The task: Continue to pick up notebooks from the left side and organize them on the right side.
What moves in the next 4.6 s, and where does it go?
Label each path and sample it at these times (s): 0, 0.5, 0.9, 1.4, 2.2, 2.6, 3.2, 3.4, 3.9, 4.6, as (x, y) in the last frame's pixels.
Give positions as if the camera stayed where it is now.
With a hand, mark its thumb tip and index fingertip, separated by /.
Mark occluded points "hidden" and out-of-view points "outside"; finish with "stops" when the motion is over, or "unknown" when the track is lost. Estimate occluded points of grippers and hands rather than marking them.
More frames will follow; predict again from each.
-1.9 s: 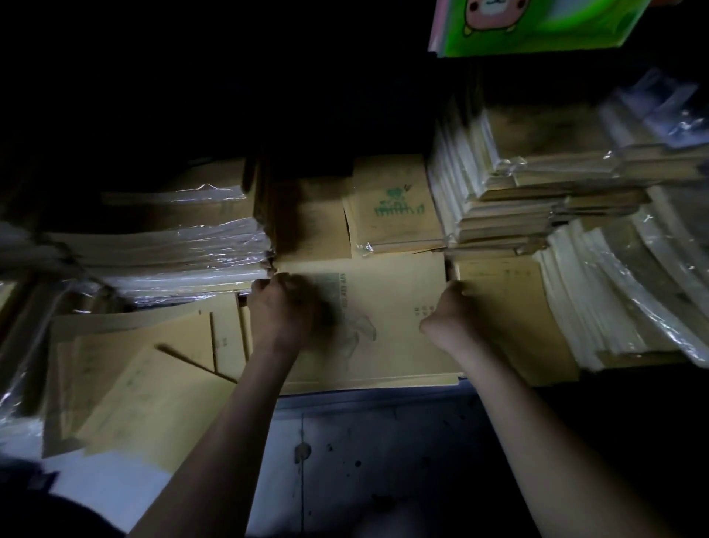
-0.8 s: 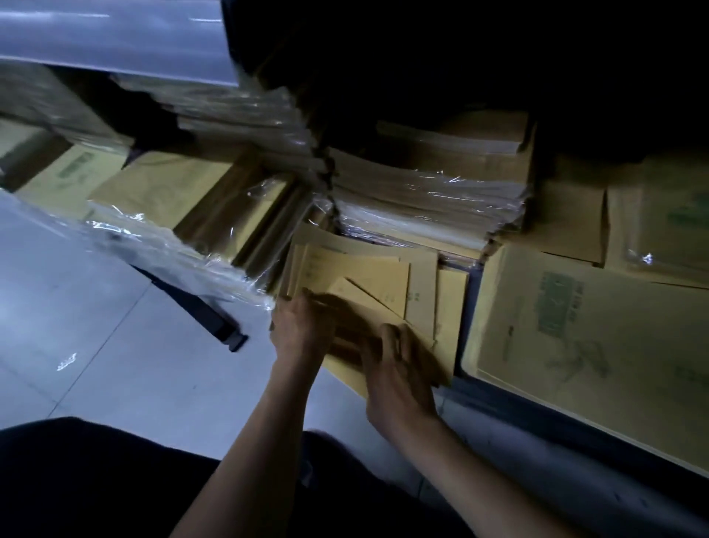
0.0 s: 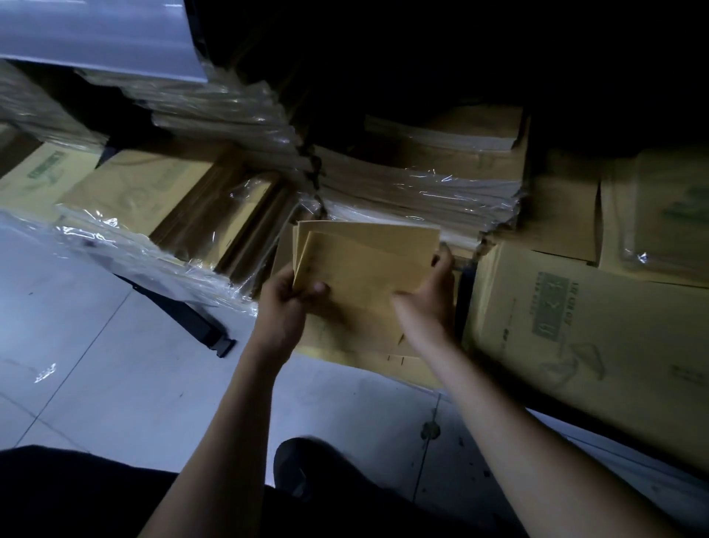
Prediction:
bunch of small tan notebooks: (366, 286) (370, 303) (503, 242) outside outside outside stops
bunch of large brown composition notebooks: (411, 280) (411, 280) (411, 280) (411, 280) (411, 280) (411, 280) (353, 292) (350, 279) (341, 253) (349, 265)
left hand: (320, 290)/(324, 281) (339, 316)/(343, 302) (514, 223)/(485, 139) outside outside (437, 287)/(425, 260) (290, 322)/(288, 316) (276, 301)/(288, 286) (257, 290)/(269, 275) (290, 283)/(293, 249)
right hand: (399, 293)/(440, 240) (417, 299)/(426, 253) (541, 269)/(555, 224) outside outside (499, 299)/(492, 283) (355, 367)/(353, 314) (336, 320)/(368, 287) (408, 285)/(425, 267) (426, 285)/(430, 261)

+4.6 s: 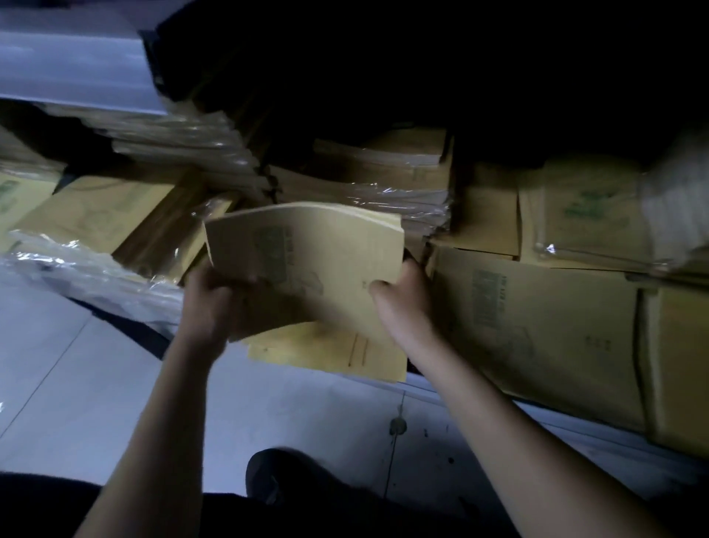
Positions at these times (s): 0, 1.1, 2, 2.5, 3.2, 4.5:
bunch of large brown composition notebooks: (308, 272) (526, 324) stops
bunch of small tan notebooks: (310, 346) (310, 346) (316, 322) (308, 279) (430, 214) outside
left hand: (250, 287)/(252, 258) (459, 304)/(452, 280) (277, 338)/(270, 321) (279, 298)/(275, 275) (394, 203)/(368, 135) (693, 387)/(687, 384)
right hand: (374, 282)/(377, 261) (585, 342)/(643, 319) (341, 327)/(377, 314) (352, 287)/(356, 284) (449, 244)/(460, 212) outside

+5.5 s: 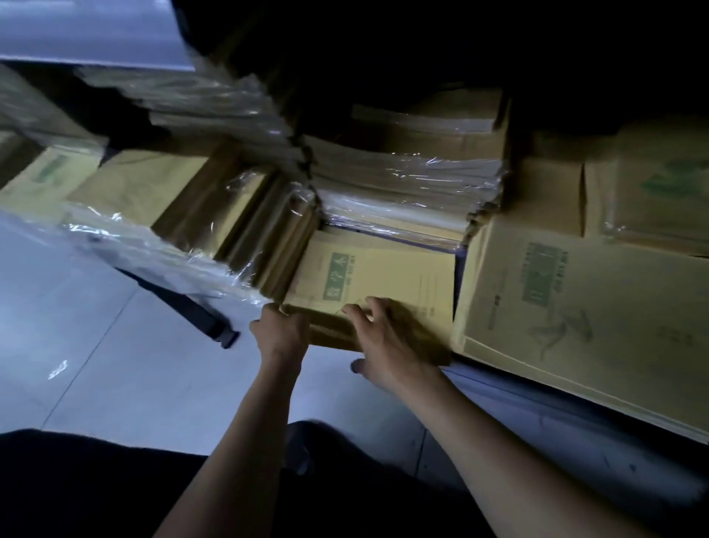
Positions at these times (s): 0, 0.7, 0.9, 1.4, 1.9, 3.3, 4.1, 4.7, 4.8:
bunch of large yellow math notebooks: (374, 291) (378, 284) (388, 280) (393, 280) (402, 279) (351, 234) (559, 317) (567, 320) (562, 315)
left hand: (293, 313)/(291, 313) (301, 284)/(306, 282) (320, 272)/(322, 277) (334, 256)/(334, 277) (279, 254)/(298, 277) (296, 221)/(286, 183) (513, 272)/(495, 260) (500, 251)/(508, 269) (426, 247)/(439, 257)
right hand: (355, 361)/(347, 309) (347, 318)/(351, 287) (345, 321)/(354, 281) (340, 302)/(352, 277) (366, 279)/(366, 290) (443, 242)/(441, 219) (676, 337)/outside (669, 312)/outside (627, 260)/(660, 222)

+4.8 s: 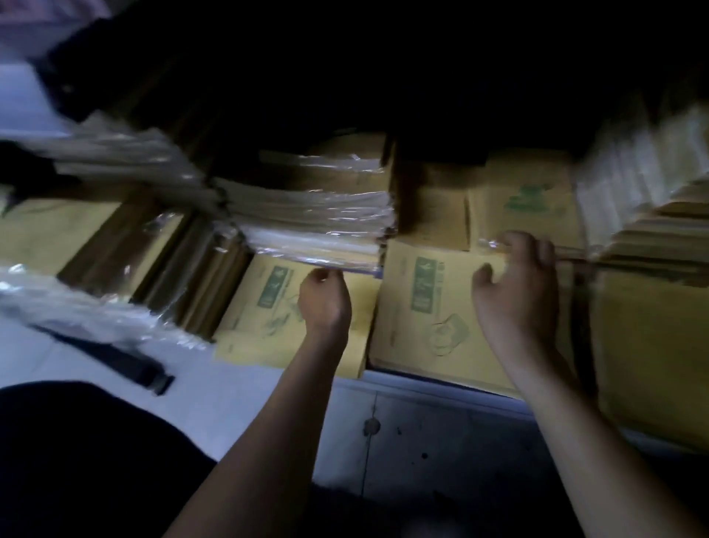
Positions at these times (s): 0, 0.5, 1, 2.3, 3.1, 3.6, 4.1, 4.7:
large yellow composition notebook: (288, 316) (290, 313) (285, 284) (432, 265) (475, 326) (480, 331) stops
small tan notebook: hidden hidden (302, 316) (302, 316) (302, 316) (309, 305) (316, 268) (453, 275)
left hand: (336, 271)/(350, 279) (245, 367)/(243, 356) (226, 363)/(230, 345) (349, 278)/(360, 237) (397, 309)/(399, 299) (284, 325)/(259, 311) (255, 284)/(256, 265) (420, 278)/(425, 268)
right hand: (488, 267)/(506, 236) (274, 355)/(275, 318) (311, 293)/(307, 289) (500, 281)/(509, 251) (528, 305)/(584, 269) (304, 345)/(306, 305) (330, 284)/(370, 244) (506, 286)/(518, 276)

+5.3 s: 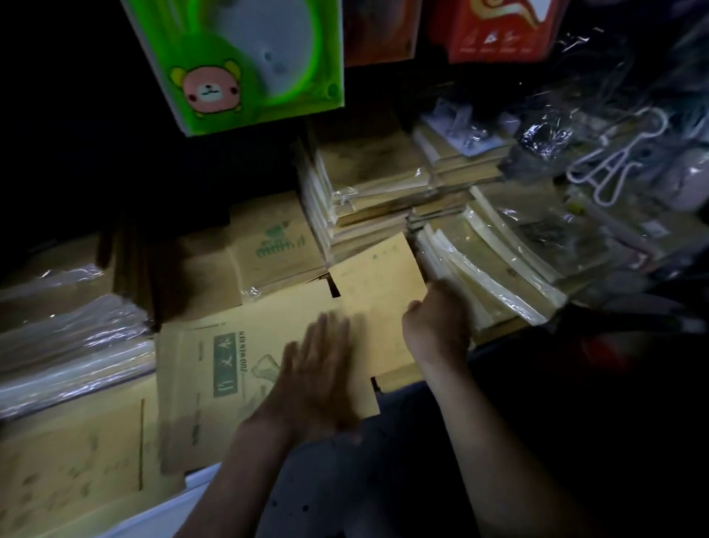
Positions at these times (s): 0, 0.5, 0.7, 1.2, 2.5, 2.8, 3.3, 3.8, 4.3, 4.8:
small tan notebook: (382, 305) (391, 317) (383, 306) hidden (369, 325) hidden hidden hidden hidden hidden
small tan grid-practice notebook: (67, 466) (67, 466) (67, 466) (66, 456) (208, 339) (363, 324) (392, 321) stops
large yellow math notebook: (71, 470) (71, 470) (71, 470) (71, 470) (71, 470) (71, 470) (71, 470) (71, 470) (87, 449) outside
left hand: (368, 433)/(340, 314) (385, 382)/(377, 314) (386, 390)/(383, 315) (47, 468)/(34, 475) (162, 374)/(160, 340) (317, 347)/(321, 329) (362, 337)/(362, 320) (80, 372)/(84, 356) outside outside
right hand: (421, 301)/(429, 292) (399, 327)/(397, 303) (394, 318)/(398, 300) (47, 475)/(32, 464) (231, 333)/(226, 298) (383, 320)/(382, 296) (406, 324)/(406, 296) (168, 340)/(145, 336) (110, 517)/(65, 487) outside/(64, 403)

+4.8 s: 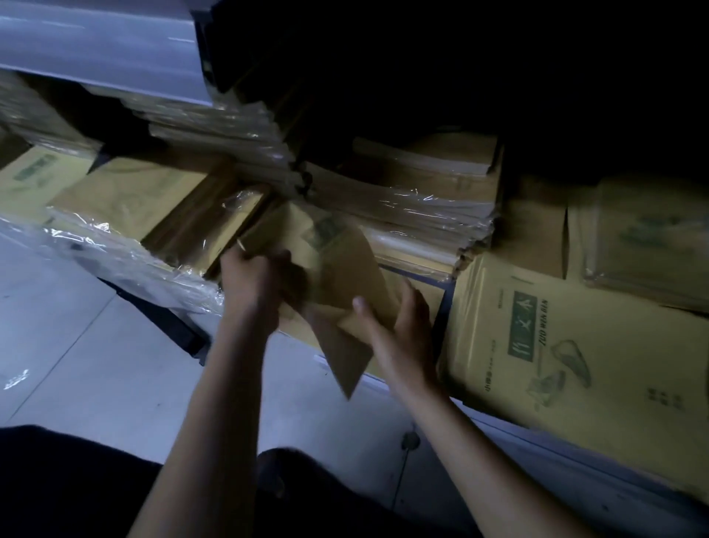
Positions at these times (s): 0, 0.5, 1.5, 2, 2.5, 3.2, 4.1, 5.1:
large yellow math notebook: (327, 277) (412, 195) (569, 364) (594, 364) (594, 364) hidden hidden hidden
large brown composition notebook: hidden (364, 326) (364, 326) (369, 306) (384, 254) (644, 391) (597, 367) (596, 377)
left hand: (281, 256)/(287, 241) (361, 207)/(377, 189) (490, 324)/(491, 322) (348, 331)/(316, 336) (373, 272)/(346, 256) (497, 374)/(493, 330) (503, 330)/(503, 337) (495, 295)/(499, 322)
right hand: (355, 295)/(399, 271) (470, 301)/(451, 291) (640, 384)/outside (497, 303)/(507, 272) (506, 264)/(465, 283) (697, 448)/(708, 410) (633, 358)/(643, 369) (645, 346)/(625, 375)

